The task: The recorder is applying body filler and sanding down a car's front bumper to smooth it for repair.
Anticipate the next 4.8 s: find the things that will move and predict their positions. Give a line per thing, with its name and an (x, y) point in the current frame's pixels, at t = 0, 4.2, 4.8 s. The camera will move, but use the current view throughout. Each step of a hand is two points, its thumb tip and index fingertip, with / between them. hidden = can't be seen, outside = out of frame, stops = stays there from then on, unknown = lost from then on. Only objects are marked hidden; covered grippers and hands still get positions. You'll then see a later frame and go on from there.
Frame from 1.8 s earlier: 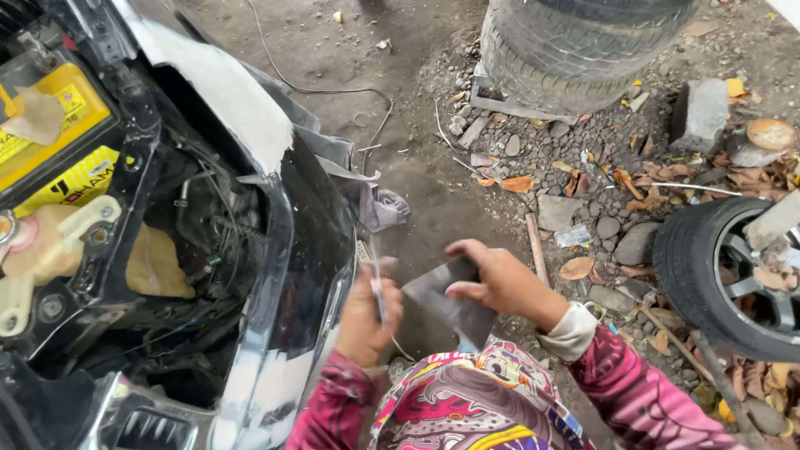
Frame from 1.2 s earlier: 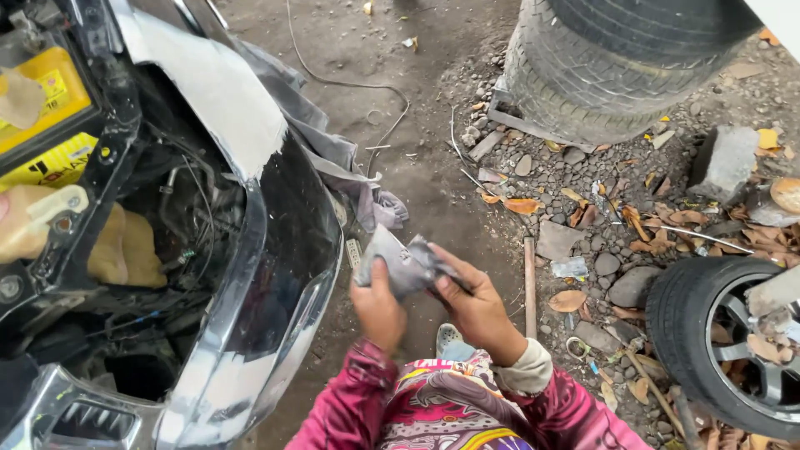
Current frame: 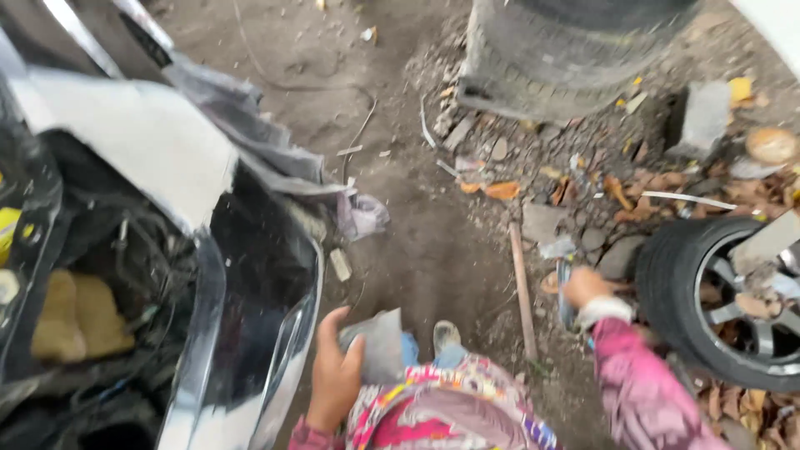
large rectangular metal spreader: (374, 346) (21, 208) (36, 195)
small metal putty scraper: (565, 294) (254, 127) (260, 140)
left hand: (357, 332)/(348, 310) (3, 240)/(4, 237) (32, 207)/(20, 197)
right hand: (558, 277)/(569, 267) (236, 139)/(239, 154) (239, 153)/(242, 166)

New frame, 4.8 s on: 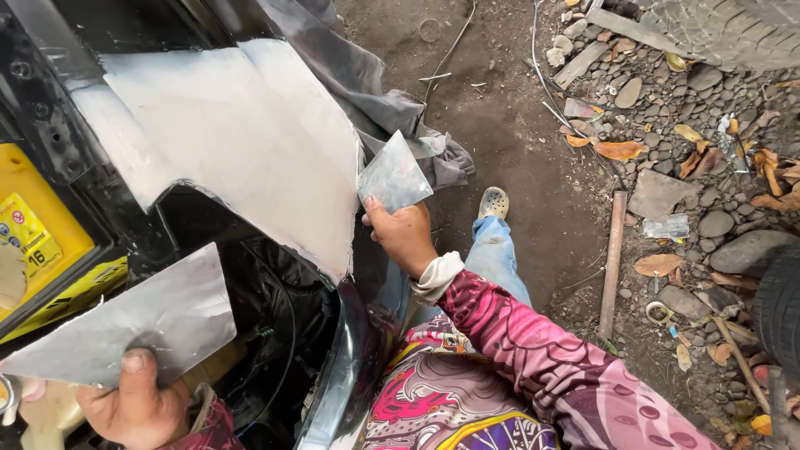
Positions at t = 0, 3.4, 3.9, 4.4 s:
large rectangular metal spreader: (135, 323) hidden hidden (117, 353)
small metal putty scraper: (394, 176) (380, 158) (379, 171) (381, 184)
right hand: (368, 200)/(367, 211) (365, 179)/(368, 194) (362, 191)/(364, 205) (361, 204)/(361, 213)

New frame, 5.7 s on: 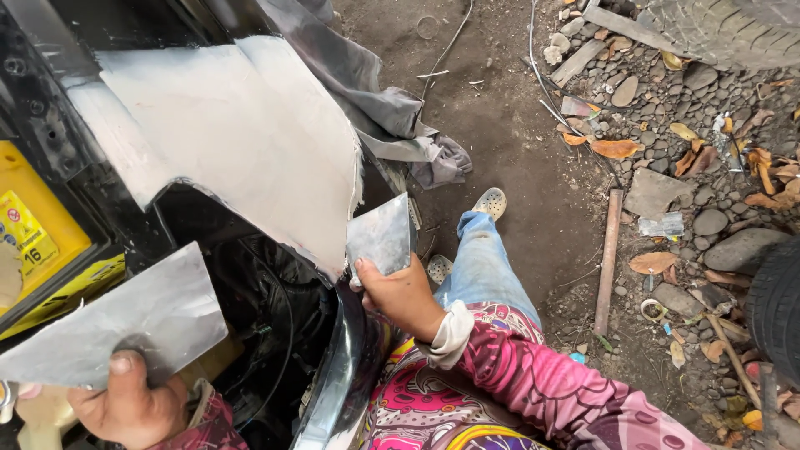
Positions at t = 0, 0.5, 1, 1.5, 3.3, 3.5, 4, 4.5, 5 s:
large rectangular metal spreader: (125, 323) (132, 320) (136, 321) (131, 323) (95, 346) (97, 347) (132, 333) (137, 333) (257, 378)
small metal putty scraper: (379, 239) (414, 267) (399, 180) (395, 173) (389, 134) (386, 136) (395, 216) (426, 219) (397, 193)
left hand: (118, 358)/(95, 324) (132, 354)/(107, 324) (128, 351)/(99, 318) (132, 356)/(56, 322) (85, 355)/(119, 351) (92, 374)/(112, 343) (128, 363)/(85, 318) (130, 364)/(101, 326) (264, 401)/(252, 376)
right hand: (358, 259)/(358, 270) (402, 295)/(396, 296) (386, 195)/(378, 201) (382, 187)/(372, 193) (380, 147)/(374, 153) (374, 153)/(372, 160) (381, 240)/(378, 248) (415, 239)/(404, 255) (386, 209)/(379, 221)

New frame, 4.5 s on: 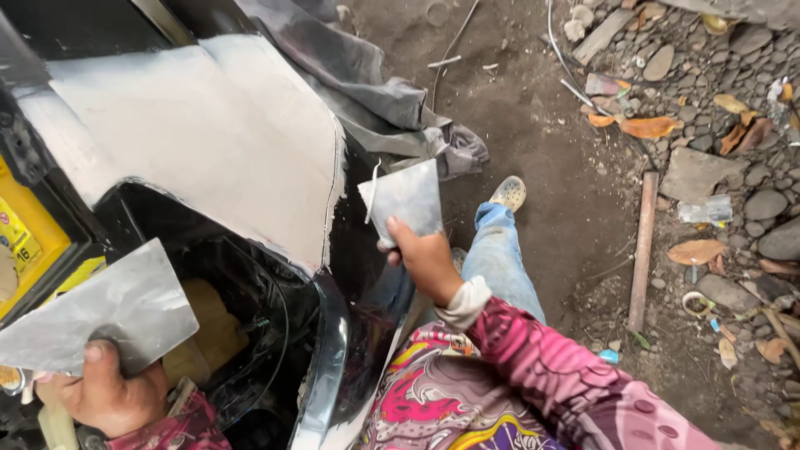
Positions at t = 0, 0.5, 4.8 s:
large rectangular metal spreader: (106, 315) (237, 361) hidden
small metal putty scraper: (404, 201) (373, 176) hidden
left hand: (97, 344)/(73, 309) (243, 383)/(233, 359) unknown
right hand: (392, 222)/(384, 239) (362, 193)/(356, 206) (392, 165)/(391, 152)

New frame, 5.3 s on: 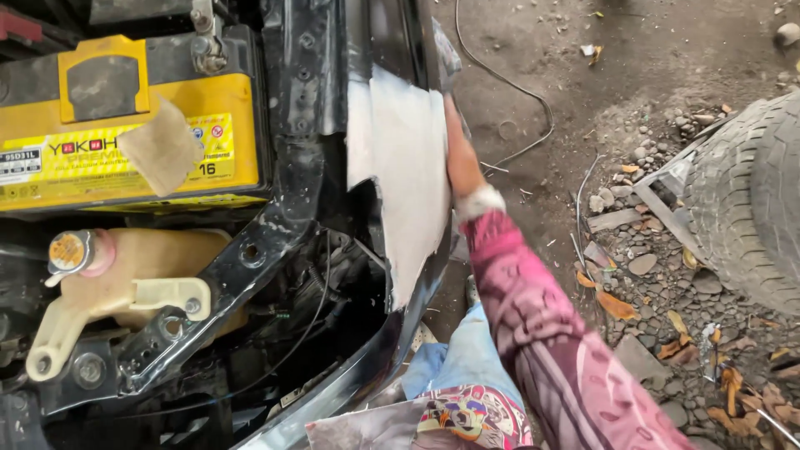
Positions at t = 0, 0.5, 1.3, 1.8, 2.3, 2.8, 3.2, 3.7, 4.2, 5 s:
large rectangular metal spreader: hidden (374, 434) outside outside outside outside outside outside outside outside
small metal putty scraper: hidden (400, 391) (354, 416) outside outside outside outside outside outside outside
right hand: (450, 127)/(447, 101) (473, 196)/(462, 183) (397, 360)/(404, 311) (407, 441)/(382, 401) outside outside outside outside outside outside

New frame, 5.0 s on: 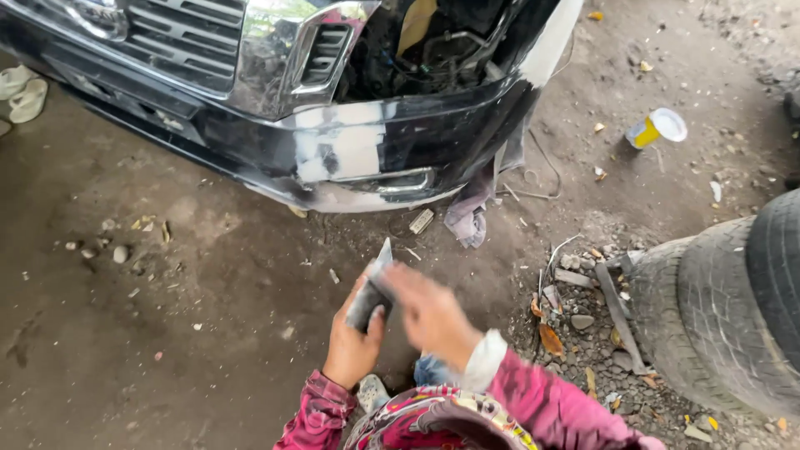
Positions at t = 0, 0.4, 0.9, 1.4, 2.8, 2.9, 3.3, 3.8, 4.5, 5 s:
large rectangular metal spreader: (366, 304) (397, 332) (393, 324) (401, 309) (470, 251) (463, 251) (394, 239) (342, 315) (376, 348) (369, 348)
small metal putty scraper: (381, 266) (444, 235) (432, 289) (390, 302) (472, 282) (460, 283) (385, 264) (350, 292) (293, 338) (343, 327)
left hand: (376, 307)/(369, 271) (392, 344)/(397, 309) (388, 336)/(391, 301) (380, 310)/(380, 301) (436, 264)/(424, 280) (417, 255)/(414, 256) (381, 274)/(358, 255) (414, 322)/(382, 281) (272, 336)/(279, 295) (373, 335)/(335, 292)
right hand: (408, 314)/(381, 276) (451, 249)/(451, 228) (439, 299)/(443, 277) (435, 319)/(430, 313) (490, 241)/(469, 241) (479, 243)/(456, 242) (424, 252)/(402, 251) (417, 306)/(402, 282) (391, 353)/(380, 342) (374, 339)/(364, 325)

